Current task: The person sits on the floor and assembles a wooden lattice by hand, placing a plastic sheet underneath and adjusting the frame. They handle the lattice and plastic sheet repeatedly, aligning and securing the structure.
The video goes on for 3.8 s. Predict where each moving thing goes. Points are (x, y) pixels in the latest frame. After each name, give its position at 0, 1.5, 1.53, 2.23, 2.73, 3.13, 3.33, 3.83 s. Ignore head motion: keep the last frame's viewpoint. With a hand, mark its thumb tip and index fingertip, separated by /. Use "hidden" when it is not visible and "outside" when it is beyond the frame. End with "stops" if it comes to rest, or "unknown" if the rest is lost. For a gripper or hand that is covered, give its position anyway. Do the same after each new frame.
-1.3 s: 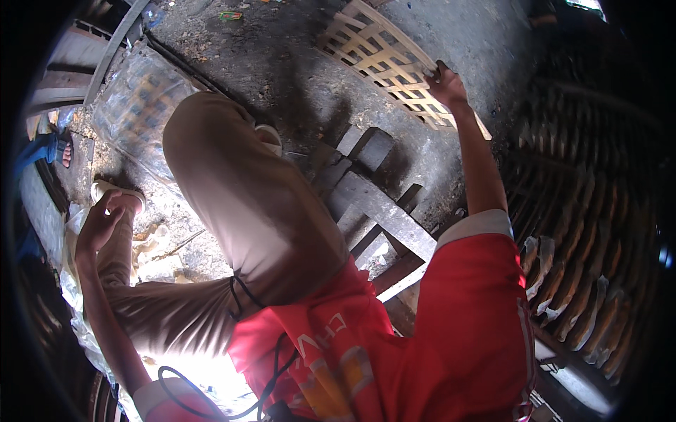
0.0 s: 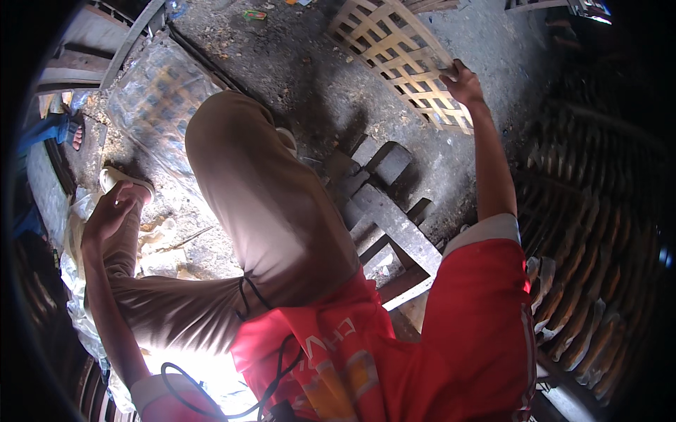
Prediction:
bare woven bamboo lattice panel: (404, 61) (398, 59) (399, 59) (402, 74) (402, 70) (418, 68) (428, 67) (420, 63)
right hand: (445, 73)/(450, 65) (429, 67)/(437, 60) (430, 67)/(438, 60) (431, 79)/(440, 74) (432, 83)/(439, 73) (460, 75)/(465, 70) (474, 73)/(479, 67) (467, 68)/(480, 58)

